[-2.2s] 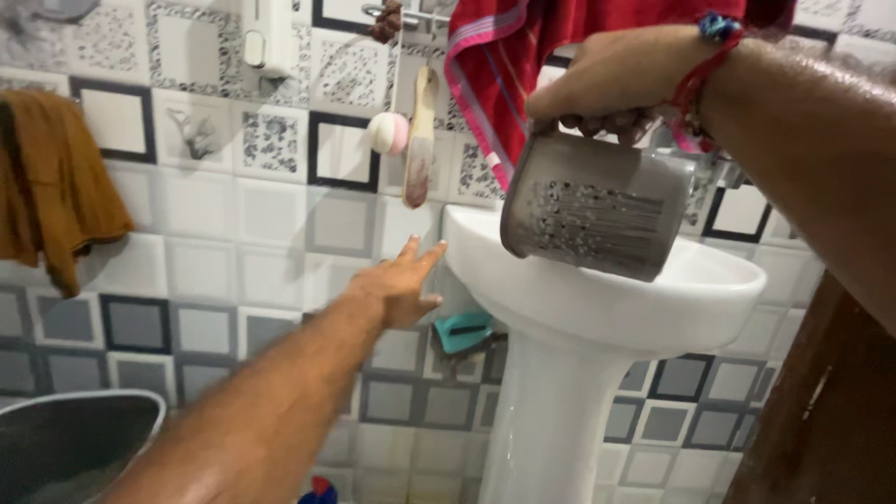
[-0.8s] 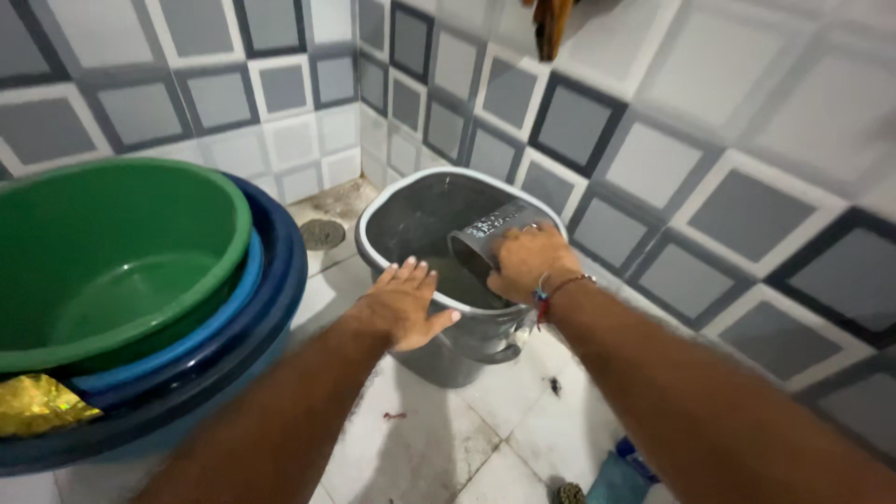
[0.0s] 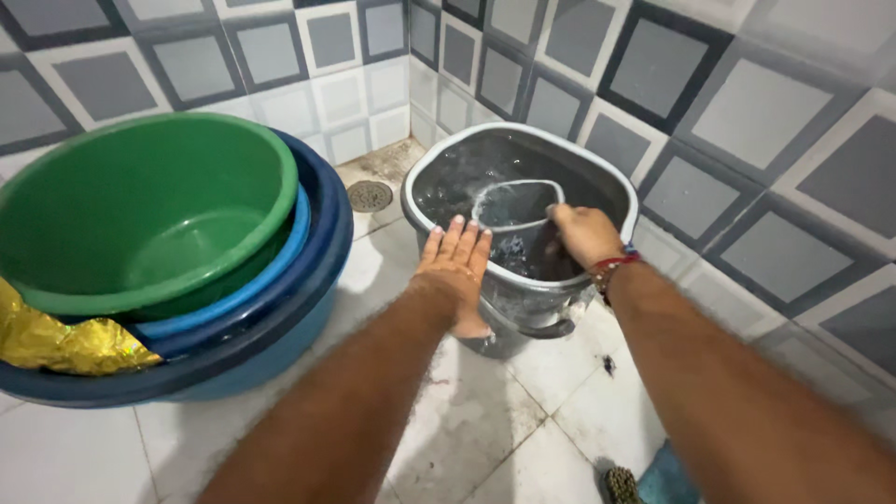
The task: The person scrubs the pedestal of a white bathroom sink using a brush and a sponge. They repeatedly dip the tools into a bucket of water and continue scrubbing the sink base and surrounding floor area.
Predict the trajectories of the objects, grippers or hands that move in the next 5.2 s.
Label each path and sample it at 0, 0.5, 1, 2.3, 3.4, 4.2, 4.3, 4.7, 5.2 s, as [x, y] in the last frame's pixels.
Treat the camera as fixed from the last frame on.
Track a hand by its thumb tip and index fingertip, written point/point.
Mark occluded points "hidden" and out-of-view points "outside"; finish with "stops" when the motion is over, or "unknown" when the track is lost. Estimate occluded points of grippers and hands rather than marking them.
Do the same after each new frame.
grey plastic mug: [521, 231] [890, 274] hidden hidden hidden hidden hidden hidden hidden
left hand: [483, 333]/[483, 229] [594, 365]/[558, 271] unknown
right hand: [555, 208]/[551, 232] outside unknown

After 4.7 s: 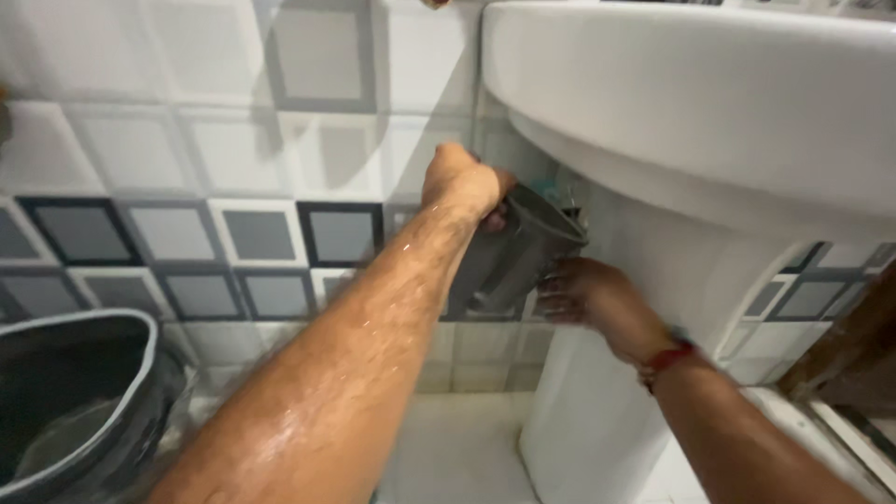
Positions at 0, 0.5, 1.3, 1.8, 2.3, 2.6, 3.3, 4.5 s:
grey plastic mug: [512, 255] [472, 406] [448, 354] [544, 282] [482, 370] [483, 404] [528, 428] [124, 378]
left hand: [509, 183]/[491, 188] [437, 331]/[419, 333] [489, 278]/[438, 278] [558, 208]/[529, 231] [478, 320]/[468, 339] [492, 362]/[469, 369] [549, 396]/[516, 385] [201, 427]/[209, 403]
right hand: [567, 279]/[548, 266] [536, 377]/[519, 392] [581, 368]/[583, 358] [619, 287]/[603, 258] [589, 447]/[572, 408] [598, 389]/[580, 344] [556, 475]/[563, 460] [233, 334]/[226, 377]

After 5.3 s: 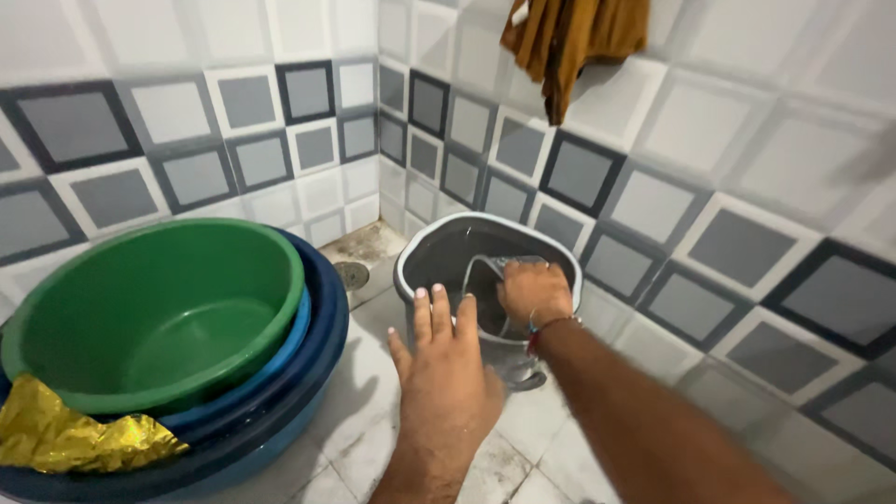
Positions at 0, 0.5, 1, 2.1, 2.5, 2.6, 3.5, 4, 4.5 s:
grey plastic mug: [493, 290] [501, 307] [503, 285] hidden hidden hidden hidden hidden hidden
left hand: [483, 377]/[465, 297] [473, 373]/[458, 297] [495, 369]/[490, 295] unknown
right hand: [501, 287]/[516, 282] [493, 324]/[505, 316] [529, 286]/[522, 302] unknown

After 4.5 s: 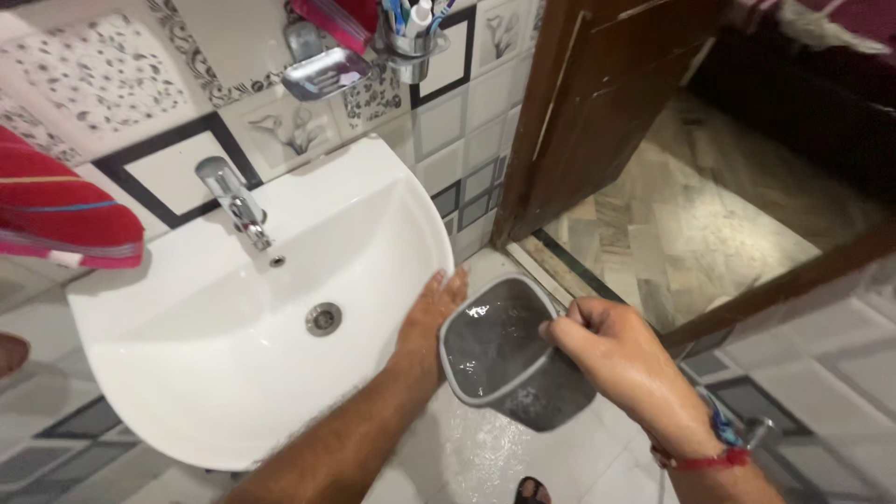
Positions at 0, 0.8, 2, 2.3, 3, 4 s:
grey plastic mug: [515, 356] [487, 179] [451, 108] [452, 121] [490, 239] [498, 269]
left hand: [451, 342]/[471, 301] [464, 232]/[409, 206] [409, 183]/[389, 160] [420, 234]/[404, 206] [387, 402]/[368, 419] [371, 371]/[357, 381]
right hand: [550, 329]/[573, 357] [496, 159]/[515, 168] [438, 93]/[441, 87] [449, 97]/[463, 109] [488, 237]/[489, 229] [499, 269]/[503, 264]

